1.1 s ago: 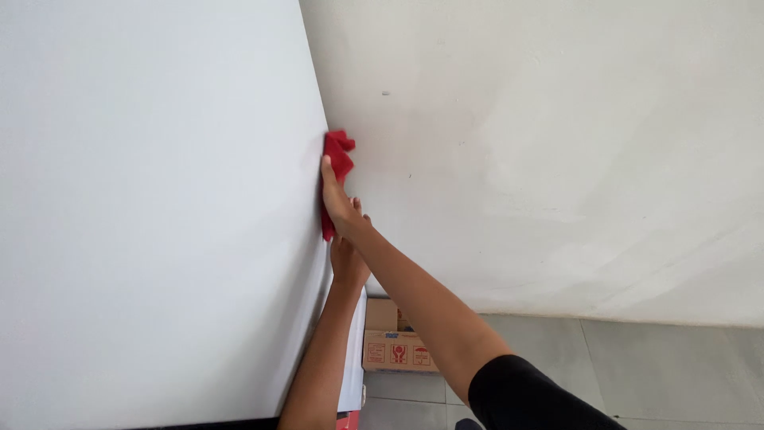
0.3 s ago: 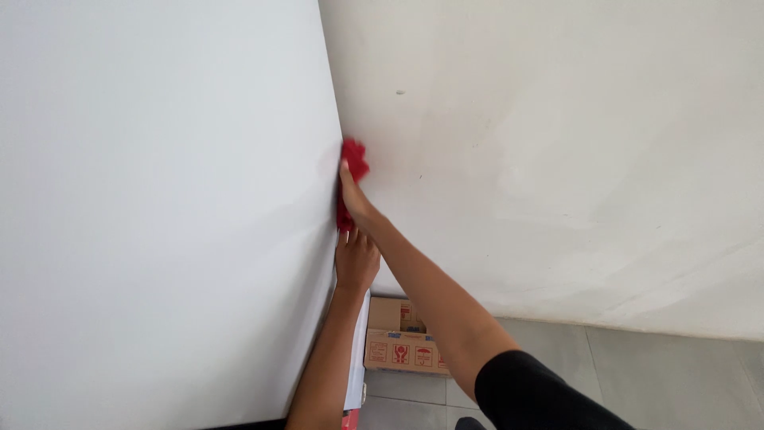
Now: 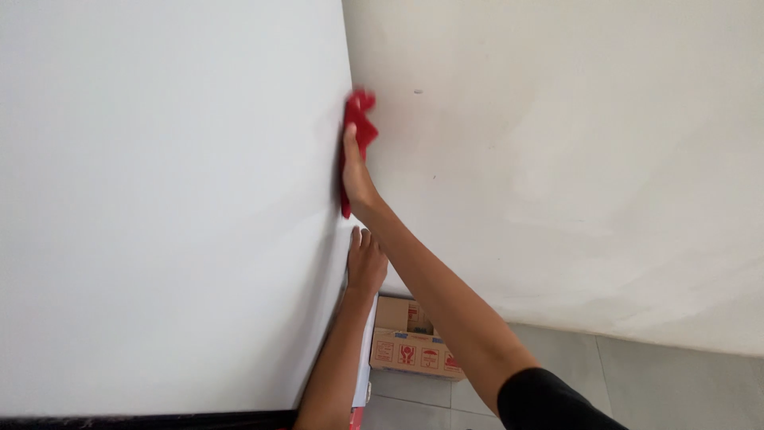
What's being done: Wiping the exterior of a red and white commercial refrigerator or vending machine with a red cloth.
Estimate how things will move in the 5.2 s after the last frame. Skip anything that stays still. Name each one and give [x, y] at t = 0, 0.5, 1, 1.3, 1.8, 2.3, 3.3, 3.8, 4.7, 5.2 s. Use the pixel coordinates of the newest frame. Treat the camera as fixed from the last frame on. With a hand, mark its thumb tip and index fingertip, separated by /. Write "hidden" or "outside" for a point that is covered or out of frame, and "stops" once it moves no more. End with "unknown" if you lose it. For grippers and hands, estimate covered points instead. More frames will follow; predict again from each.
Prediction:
red cloth: [357, 137] [363, 189] [357, 173] [409, 202] [307, 212] [314, 120] [340, 158] [321, 134] [274, 258] [270, 255]
left hand: [379, 252]/[379, 242] [389, 260]/[381, 238] [376, 255]/[370, 251] [364, 246]/[362, 245] [319, 297]/[293, 263] [318, 256]/[310, 218] [310, 237]/[300, 203] [339, 256]/[326, 229] [350, 223]/[349, 190] [361, 228]/[355, 194]
right hand: [349, 131]/[351, 130] [351, 173]/[356, 173] [349, 170]/[346, 162] [424, 182]/[402, 187] [270, 265]/[289, 217] [295, 140]/[298, 124] [324, 149]/[328, 132] [319, 150]/[315, 148] [257, 336]/[247, 271] [245, 346]/[233, 280]

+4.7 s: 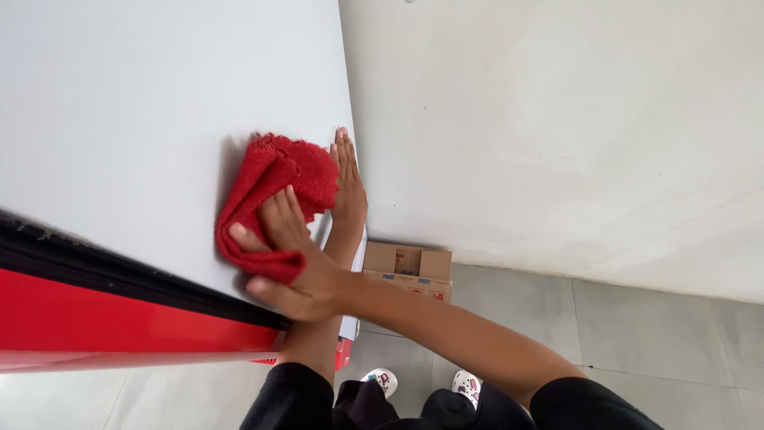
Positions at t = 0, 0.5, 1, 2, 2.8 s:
red cloth: [273, 198] [269, 192] [276, 190] [512, 68] [366, 198]
left hand: [348, 175]/[348, 139] [359, 180]/[354, 144] [361, 174]/[356, 136] [512, 99]/[483, 61] [378, 67]/[371, 85]
right hand: [258, 277]/[245, 211] [246, 285]/[231, 216] [258, 267]/[252, 191] [552, 59]/[498, 49] [378, 165]/[347, 176]

